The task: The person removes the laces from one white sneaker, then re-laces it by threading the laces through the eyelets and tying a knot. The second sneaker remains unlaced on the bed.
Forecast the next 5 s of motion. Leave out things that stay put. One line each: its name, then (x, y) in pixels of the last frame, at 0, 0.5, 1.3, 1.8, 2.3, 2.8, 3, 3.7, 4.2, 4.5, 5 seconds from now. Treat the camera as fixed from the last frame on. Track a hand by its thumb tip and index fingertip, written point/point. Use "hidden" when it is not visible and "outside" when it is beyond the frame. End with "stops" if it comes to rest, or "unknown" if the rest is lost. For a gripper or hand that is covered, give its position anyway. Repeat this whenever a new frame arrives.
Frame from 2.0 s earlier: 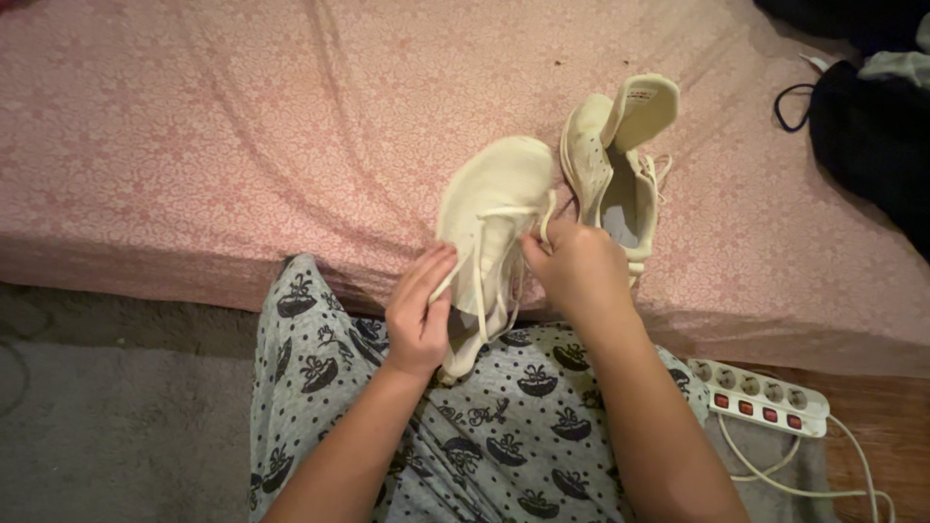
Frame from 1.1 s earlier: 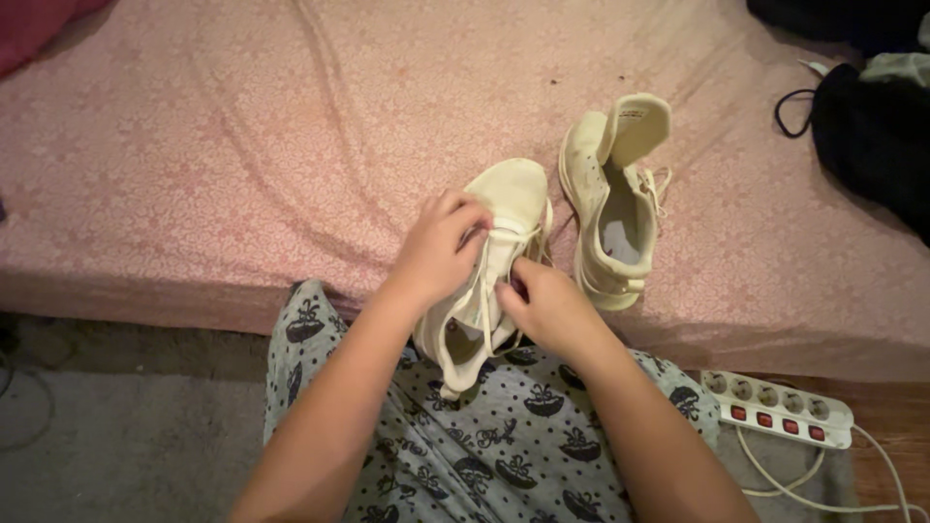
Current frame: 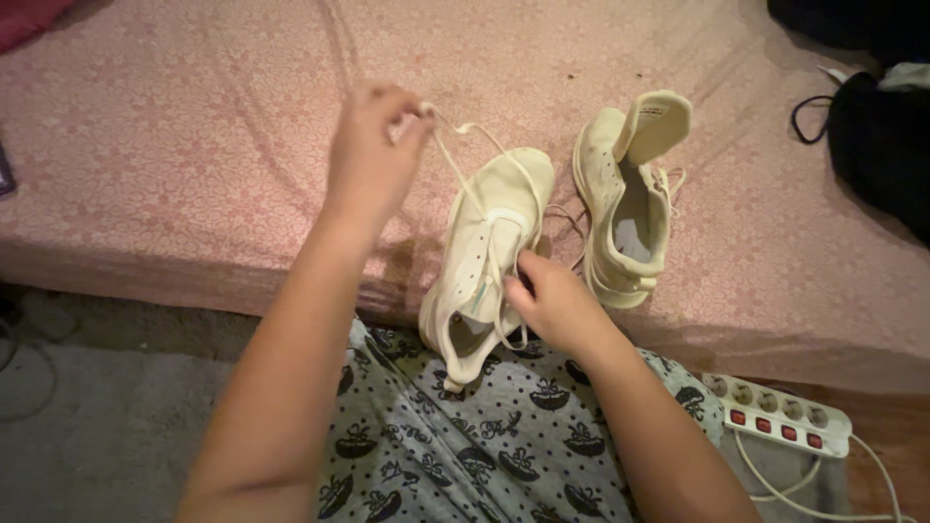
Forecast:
white shoelace: (472, 182) (481, 179) (469, 181) (482, 181) (479, 177) (474, 187) (473, 191) (467, 189) (518, 173) (504, 172) (500, 174)
left hand: (427, 125)/(424, 120) (472, 203)/(465, 197) (428, 176)/(426, 172) (465, 225)/(478, 210) (455, 213)/(471, 184) (447, 191)/(446, 191) (451, 194)/(452, 177) (441, 191)/(434, 192) (479, 223)/(479, 211) (467, 204)/(463, 202) (484, 227)/(482, 214)
right hand: (509, 283)/(518, 278) (509, 280)/(518, 276) (516, 278)/(523, 280) (518, 280)/(521, 281) (517, 278)/(522, 279) (517, 281)/(524, 283) (517, 281)/(523, 282) (518, 278)/(520, 276) (512, 280)/(524, 271) (514, 279)/(522, 258) (513, 277)/(516, 245)

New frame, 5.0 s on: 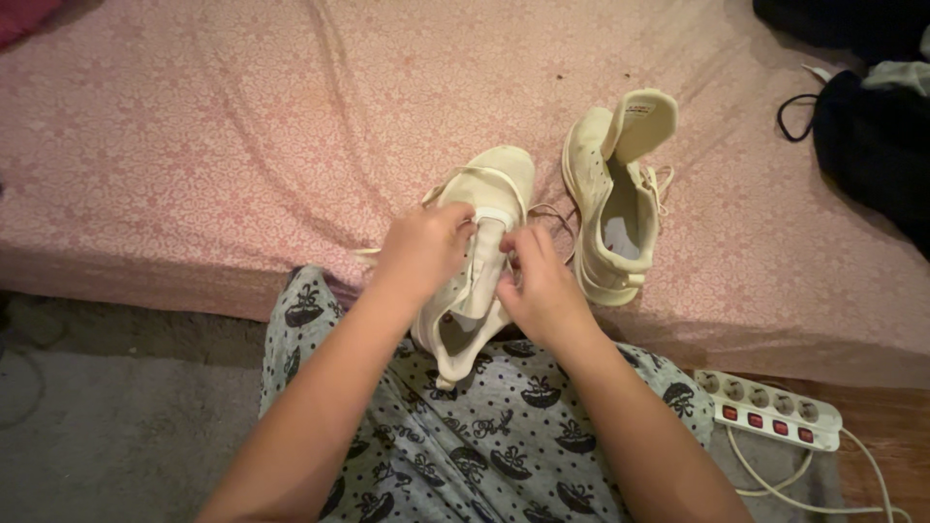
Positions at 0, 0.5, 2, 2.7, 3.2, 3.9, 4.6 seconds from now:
white sneaker: (475, 261) (475, 262) (480, 247) (394, 197) (364, 219) (331, 144) (331, 144)
white shoelace: (487, 171) (477, 180) (477, 180) (477, 180) (535, 197) (464, 217) (509, 255)
left hand: (475, 226)/(472, 214) (461, 230)/(456, 224) (439, 273)/(440, 239) (350, 199)/(360, 188) (305, 198)/(314, 198) (491, 274)/(495, 211) (486, 280)/(499, 287)
right hand: (504, 276)/(506, 244) (482, 237)/(477, 204) (543, 217)/(535, 190) (461, 230)/(511, 165) (577, 186)/(551, 189) (520, 243)/(511, 242) (569, 222)/(551, 230)

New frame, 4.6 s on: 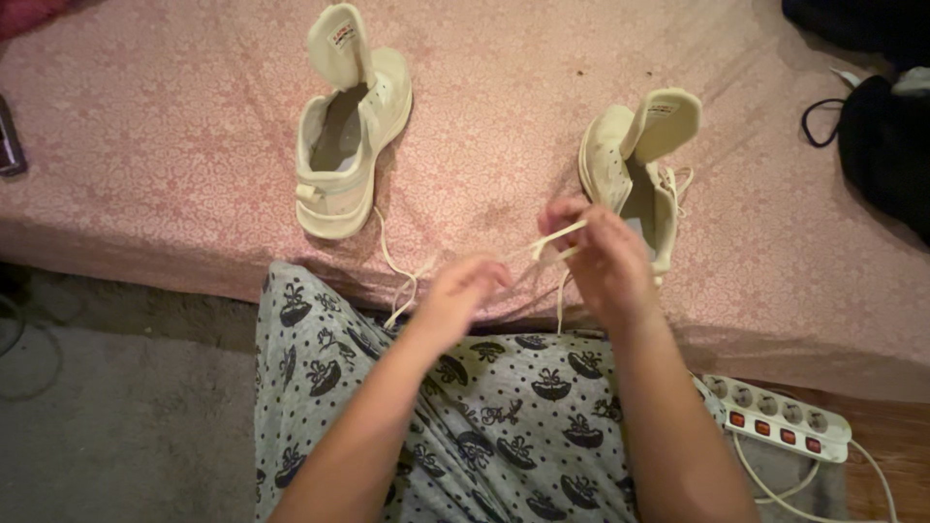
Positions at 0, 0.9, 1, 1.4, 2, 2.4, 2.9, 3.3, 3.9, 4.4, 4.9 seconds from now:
white sneaker: (632, 189) (632, 189) (632, 189) (632, 189) (632, 189) (632, 189) (632, 189) (632, 189) (632, 189) (645, 203) (615, 196)
white shoelace: (530, 250) (504, 263) (490, 267) (485, 271) (495, 266) (494, 248) (510, 249) (469, 151) (428, 166) (416, 171) (416, 171)
left hand: (498, 276)/(511, 283) (496, 275)/(513, 242) (488, 274)/(483, 234) (484, 258)/(444, 199) (480, 264)/(492, 237) (434, 236)/(449, 236) (483, 264)/(476, 240) (443, 168)/(454, 162) (417, 180)/(410, 148) (329, 194)/(323, 148) (317, 205)/(314, 155)
right hand: (584, 220)/(565, 227) (509, 269)/(497, 254) (506, 278)/(491, 259) (493, 298)/(476, 260) (517, 270)/(511, 253) (566, 219)/(563, 236) (602, 204)/(592, 216) (565, 205)/(551, 188) (497, 228)/(506, 197) (671, 206)/(721, 174) (635, 218)/(654, 199)

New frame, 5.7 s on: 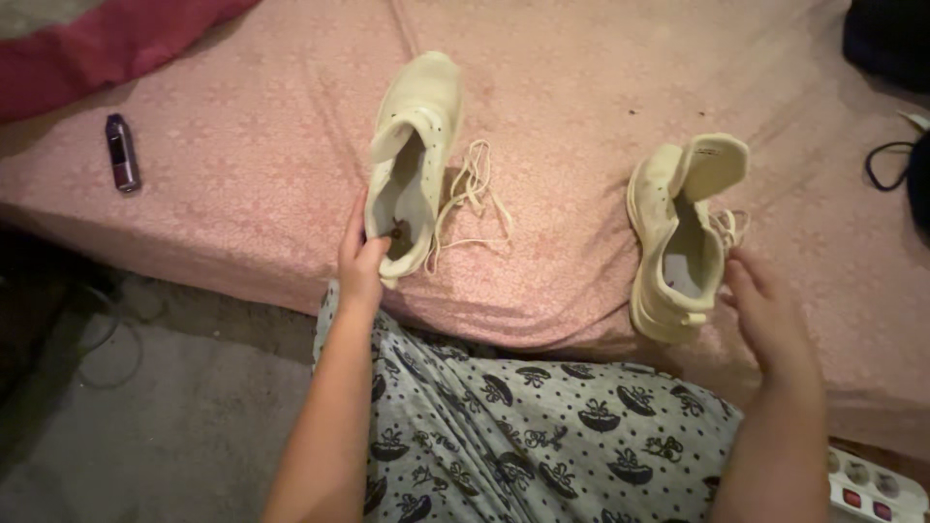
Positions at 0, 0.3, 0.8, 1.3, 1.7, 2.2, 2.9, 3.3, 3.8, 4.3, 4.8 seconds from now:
white sneaker: (679, 238) (662, 230) (663, 229) (644, 238) (585, 233) (583, 275) (584, 263) (581, 261) (585, 270) (591, 266) (594, 269)
white shoelace: (729, 228) (729, 228) (729, 228) (729, 228) (729, 228) (729, 228) (729, 228) (729, 228) (729, 228) (729, 224) (713, 262)
left hand: (381, 243)/(368, 199) (378, 235)/(361, 202) (362, 216)/(365, 185) (465, 267)/(415, 220) (563, 278)/(558, 214) (537, 322)/(546, 273) (552, 301)/(544, 261) (541, 293)/(535, 255) (561, 316)/(571, 288) (582, 286)/(606, 258) (577, 285)/(586, 275)
right hand: (728, 264)/(724, 247) (659, 279)/(689, 237) (671, 275)/(697, 243) (685, 259)/(687, 243) (605, 284)/(619, 261) (590, 340)/(601, 283) (572, 323)/(573, 279) (578, 304)/(566, 288) (730, 237)/(753, 229) (660, 251)/(659, 248) (643, 279)/(638, 265)

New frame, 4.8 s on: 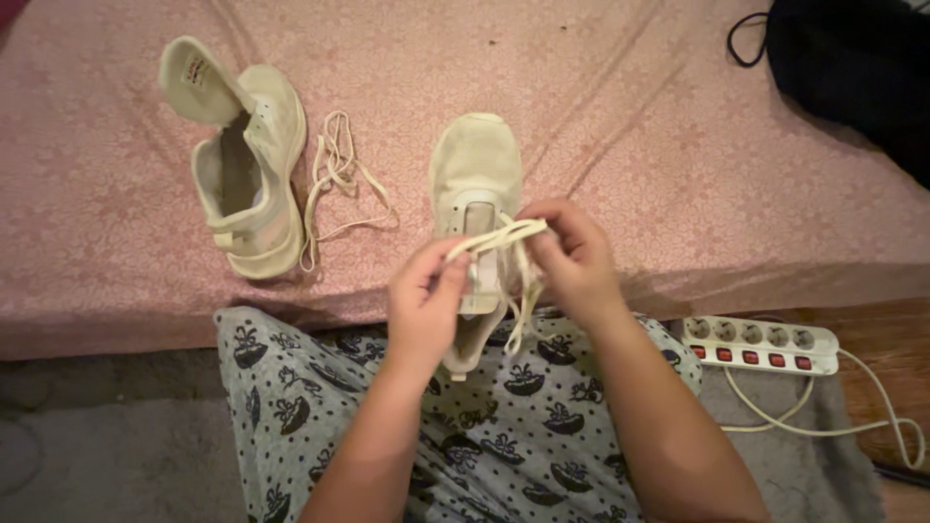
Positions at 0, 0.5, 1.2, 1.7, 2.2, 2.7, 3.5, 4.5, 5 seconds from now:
white shoelace: (511, 244) (479, 224) (432, 230) (442, 279) (461, 267) (448, 274) (472, 262) (503, 225) (499, 234)
left hand: (464, 259)/(472, 245) (314, 231)/(330, 238) (316, 232)/(339, 233) (404, 255)/(427, 263) (477, 272)/(465, 258) (435, 264)/(433, 261) (458, 262)/(451, 264) (356, 243)/(357, 243) (383, 246)/(377, 242)
right hand: (531, 233)/(523, 221) (655, 173)/(642, 171) (582, 192)/(615, 155) (471, 267)/(472, 247) (485, 261)/(481, 257) (485, 275)/(485, 267) (501, 269)/(497, 266) (717, 177)/(695, 182) (610, 205)/(612, 186)

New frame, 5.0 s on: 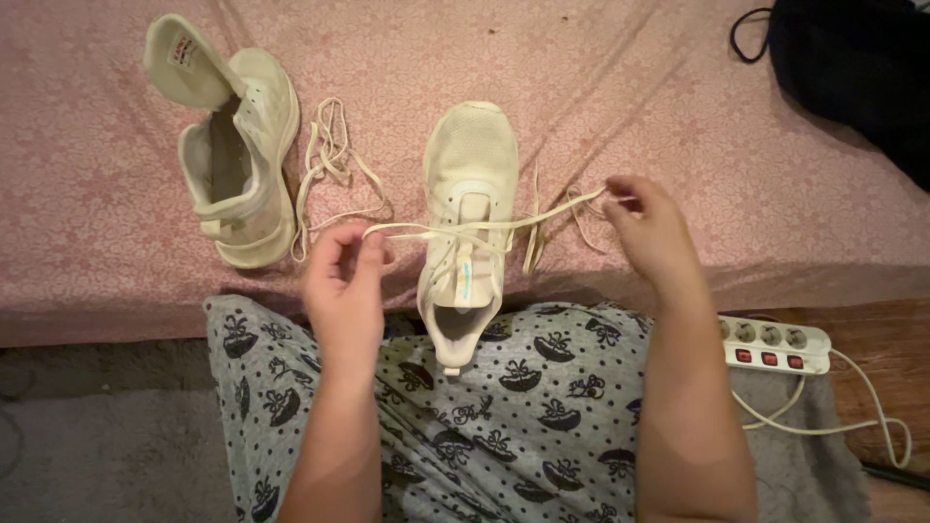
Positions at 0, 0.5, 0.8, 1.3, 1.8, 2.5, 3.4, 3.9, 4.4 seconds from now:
white sneaker: (466, 234) (466, 234) (466, 234) (473, 223) (472, 222) (469, 220) (470, 221) (461, 229) (448, 227)
white shoelace: (497, 228) (527, 254) (540, 262) (534, 269) (532, 277) (534, 272) (522, 279) (506, 276) (478, 271)
left hand: (378, 238)/(372, 234) (467, 276)/(472, 258) (464, 268)/(485, 235) (492, 238)/(486, 199) (492, 235)/(490, 201) (487, 207)/(483, 190) (483, 211)/(479, 191) (462, 269)/(457, 267) (435, 340)/(431, 338)
right hand: (609, 202)/(611, 182) (532, 166)/(533, 163) (546, 195)/(535, 188) (516, 195)/(522, 191) (507, 195)/(510, 194) (501, 189)/(502, 189) (494, 194)/(498, 184) (520, 184)/(508, 175) (506, 207)/(499, 184)

